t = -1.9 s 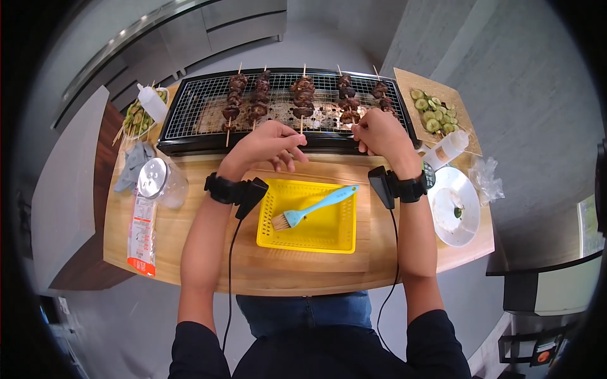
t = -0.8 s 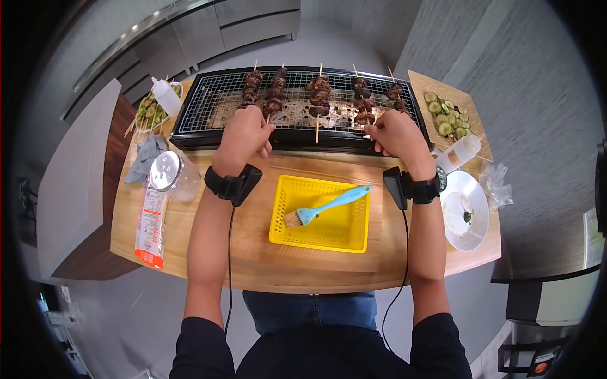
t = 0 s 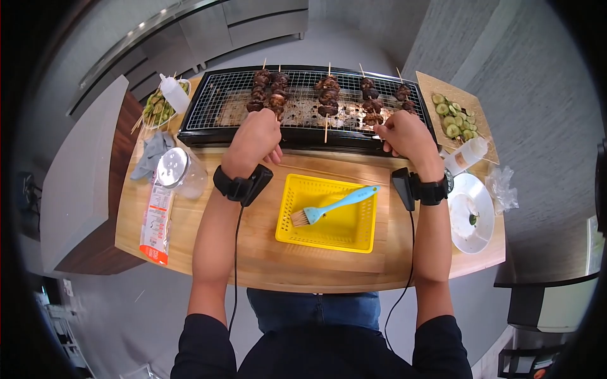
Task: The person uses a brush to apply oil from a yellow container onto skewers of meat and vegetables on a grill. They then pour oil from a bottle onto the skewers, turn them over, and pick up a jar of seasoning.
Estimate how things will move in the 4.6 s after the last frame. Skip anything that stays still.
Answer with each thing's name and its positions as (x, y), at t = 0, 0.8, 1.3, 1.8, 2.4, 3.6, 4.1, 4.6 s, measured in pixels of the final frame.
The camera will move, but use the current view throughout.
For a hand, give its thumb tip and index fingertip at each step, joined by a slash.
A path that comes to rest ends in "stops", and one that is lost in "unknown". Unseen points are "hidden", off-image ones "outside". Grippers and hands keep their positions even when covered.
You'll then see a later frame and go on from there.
meat skewer: (259, 91) (259, 91) (259, 91) (259, 91) (256, 93) (229, 96) (252, 90) (244, 95)
meat skewer: (278, 95) (298, 92) (287, 93) stops
left hand: (282, 123)/(277, 140) (290, 119)/(287, 137) (284, 123)/(277, 140) (252, 116)/(241, 131) (255, 134)/(246, 141) (226, 120)/(224, 131) (239, 112)/(237, 124) (230, 124)/(228, 137)

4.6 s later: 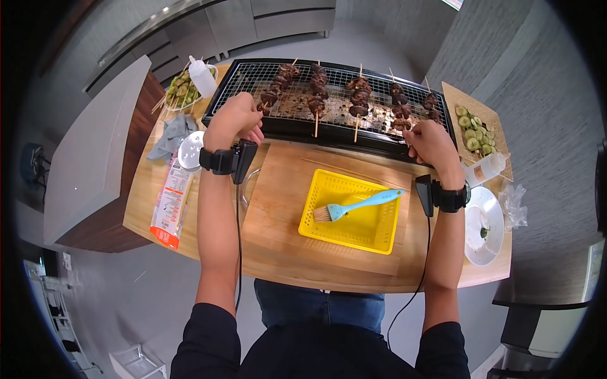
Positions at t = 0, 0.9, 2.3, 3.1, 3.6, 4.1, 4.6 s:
meat skewer: (278, 86) (260, 86) stops
meat skewer: (318, 91) (318, 91) (309, 90) (293, 90) stops
left hand: (260, 113)/(256, 126) (250, 117)/(246, 126) (306, 114)/(298, 130) (286, 113)/(281, 128) (283, 109)/(274, 121) (362, 123)/(339, 138) (353, 130)/(341, 140)

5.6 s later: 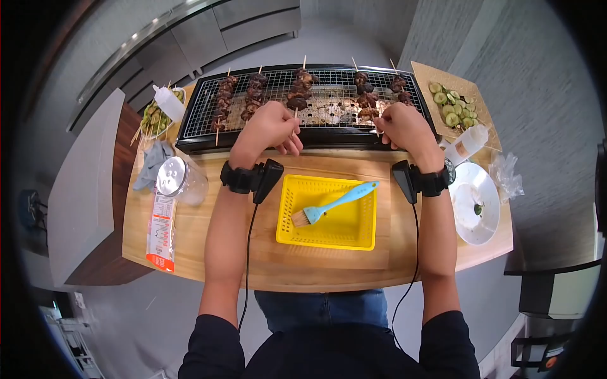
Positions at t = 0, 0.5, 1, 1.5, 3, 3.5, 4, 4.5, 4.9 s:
thick meat skewer: (300, 90) (287, 91) (287, 90) (294, 93) stops
meat skewer: (366, 96) (366, 95) (365, 94) (366, 95) (347, 94) stops
right hand: (379, 121)/(387, 132) (375, 122)/(383, 137) (376, 124)/(380, 135) (376, 124)/(380, 134) (353, 120)/(360, 133) (343, 124)/(351, 139) (355, 119)/(365, 136) (420, 118)/(425, 128) (415, 125)/(419, 139)

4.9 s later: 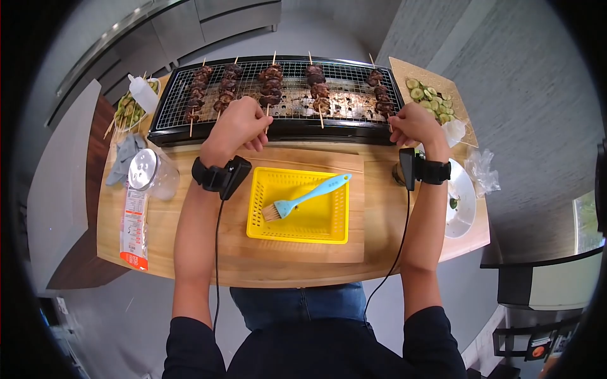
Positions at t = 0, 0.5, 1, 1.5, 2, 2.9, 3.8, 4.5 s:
meat skewer: (381, 94) (377, 90) (375, 89) (353, 91) (365, 87) (377, 91) (377, 90) (375, 86)
right hand: (390, 118)/(394, 132) (383, 122)/(390, 130) (377, 122)/(385, 129) (365, 123)/(372, 132) (373, 116)/(377, 126) (383, 123)/(390, 130) (382, 108)/(389, 117) (321, 122)/(333, 124)

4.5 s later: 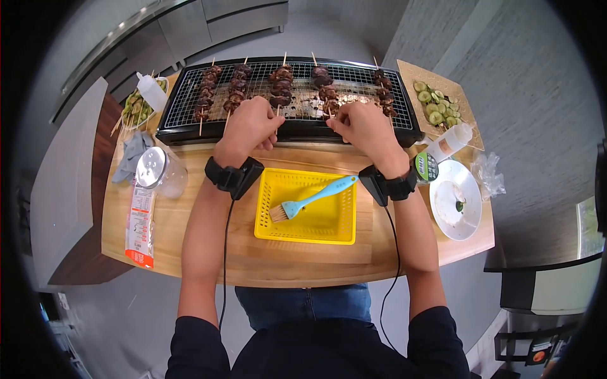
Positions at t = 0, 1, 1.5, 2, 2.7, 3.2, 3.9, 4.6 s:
thick meat skewer: (281, 87) (281, 87) (282, 87) (292, 77) (292, 85) (296, 86) (282, 83) (296, 86)
meat skewer: (325, 90) (323, 89) (353, 90) (354, 90) (353, 90) (354, 90) (345, 88) (343, 87)
right hand: (330, 123)/(342, 126) (342, 126)/(348, 134) (366, 123)/(369, 133) (364, 124)/(369, 133) (364, 125)/(369, 135) (361, 122)/(367, 135) (351, 120)/(357, 131) (342, 118)/(349, 125)

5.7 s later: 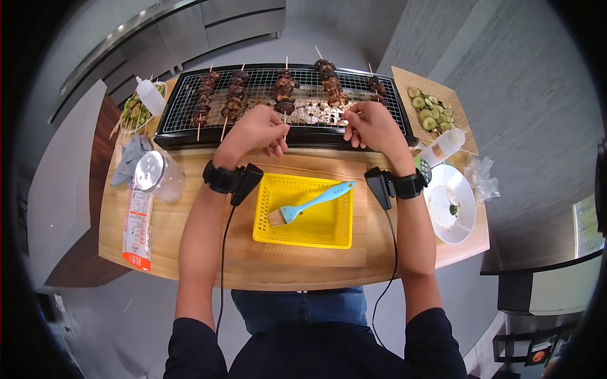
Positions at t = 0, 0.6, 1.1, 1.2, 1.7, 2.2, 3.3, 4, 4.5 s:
meat skewer: (331, 83) (340, 100) (340, 100) (340, 100) hidden hidden hidden hidden hidden
seasoning jar with green label: (423, 172) (414, 175) (406, 177) (405, 178) (342, 125) (372, 135) (331, 134) (324, 134) (316, 147)
left hand: (288, 128)/(283, 142) (286, 128)/(279, 142) (292, 121)/(284, 134) (297, 124)/(289, 135) (328, 155)/(332, 130) (324, 145)/(335, 134) (311, 125)/(318, 103) (310, 130)/(317, 99) (312, 149)/(321, 106)
right hand: (347, 115)/(346, 124) (358, 123)/(362, 134) (409, 182)/(413, 158) (408, 182)/(411, 155) (354, 132)/(338, 87) (366, 127)/(353, 85) (340, 126)/(335, 85) (338, 123)/(332, 88) (323, 143)/(321, 96)

